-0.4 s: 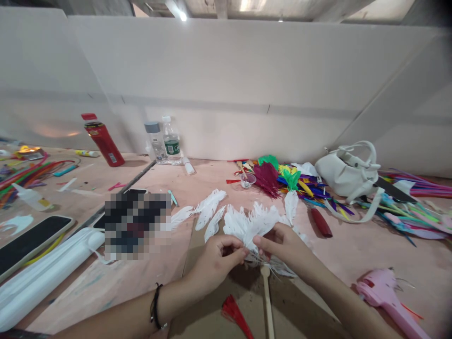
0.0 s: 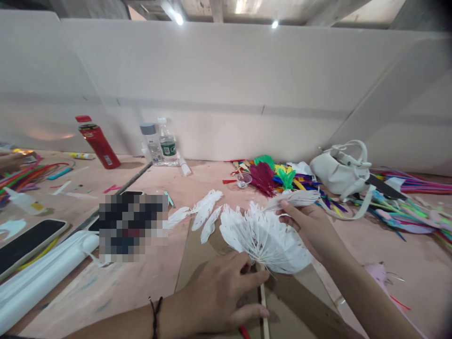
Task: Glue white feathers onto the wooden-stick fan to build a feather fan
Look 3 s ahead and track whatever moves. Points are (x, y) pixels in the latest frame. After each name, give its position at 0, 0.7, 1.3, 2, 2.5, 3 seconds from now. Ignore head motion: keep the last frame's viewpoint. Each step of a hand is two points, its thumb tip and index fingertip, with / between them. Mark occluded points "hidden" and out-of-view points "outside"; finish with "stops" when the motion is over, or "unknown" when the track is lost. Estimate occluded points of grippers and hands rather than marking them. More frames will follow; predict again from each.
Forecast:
white feather fan with wooden handle and red tassel: (260, 241) (266, 252) (266, 249) (265, 247) (265, 244) (264, 242)
white feather: (294, 199) (268, 219) (259, 221) hidden hidden hidden
left hand: (270, 320)/(269, 280) (245, 277)/(248, 277) unknown
right hand: (281, 201)/(281, 202) (263, 222)/(268, 220) (254, 222)/(256, 223) (252, 213)/(251, 212) (266, 197)/(263, 196) (267, 200)/(263, 202)

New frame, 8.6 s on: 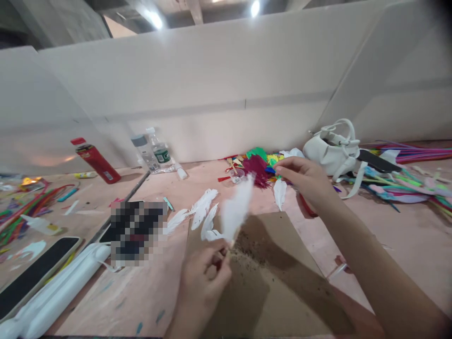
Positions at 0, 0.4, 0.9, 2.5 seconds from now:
white feather fan with wooden handle and red tassel: (236, 213) (189, 208) (194, 209) (266, 264)
left hand: (224, 258)/(228, 248) (182, 246)/(183, 235) (187, 257)/(185, 242) (239, 293)/(247, 293)

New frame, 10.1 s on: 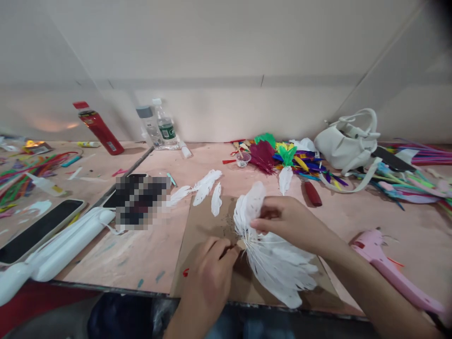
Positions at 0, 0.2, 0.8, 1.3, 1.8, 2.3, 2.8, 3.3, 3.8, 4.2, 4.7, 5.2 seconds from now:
white feather fan with wooden handle and red tassel: (270, 250) (269, 253) (266, 253) (268, 252) (268, 253) (269, 252) (269, 251) (268, 244) (268, 244) (262, 239) (270, 241) (286, 227)
white feather: (253, 205) (237, 209) (232, 213) (232, 213) (232, 214) (231, 212) (232, 215) (231, 213) (234, 213) (231, 211) (233, 212) (233, 204)
left hand: (229, 253)/(242, 252) (230, 256)/(242, 251) (231, 258)/(244, 247) (231, 258)/(246, 245) (229, 257)/(244, 244) (228, 257)/(245, 243) (229, 255)/(247, 242) (225, 258)/(247, 243) (226, 254)/(245, 235) (230, 250)/(231, 260) (203, 239)/(205, 249) (236, 249)/(239, 254)
right hand: (252, 222)/(260, 228) (238, 227)/(238, 221) (237, 228)/(236, 225) (238, 227)/(236, 225) (240, 227)/(238, 223) (236, 223)/(235, 214) (238, 217)/(230, 202) (244, 195)/(241, 189) (250, 198)/(246, 195) (274, 248)/(267, 244) unknown

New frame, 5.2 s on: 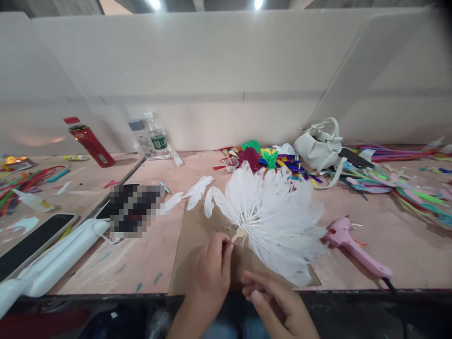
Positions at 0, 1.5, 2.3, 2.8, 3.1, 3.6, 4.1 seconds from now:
white feather fan with wooden handle and red tassel: (270, 220) (247, 221) stops
left hand: (228, 244)/(231, 248) (241, 245)/(241, 261) (241, 247)/(240, 268) (242, 248)/(241, 269) (243, 250)/(246, 264) (239, 249)/(240, 273) (243, 251)/(248, 263)
right hand: (255, 289)/(243, 274) (255, 242)/(252, 273) (248, 245)/(248, 269) (249, 245)/(249, 268) (250, 243)/(249, 266) (248, 248)/(245, 264) (246, 247)/(248, 265)

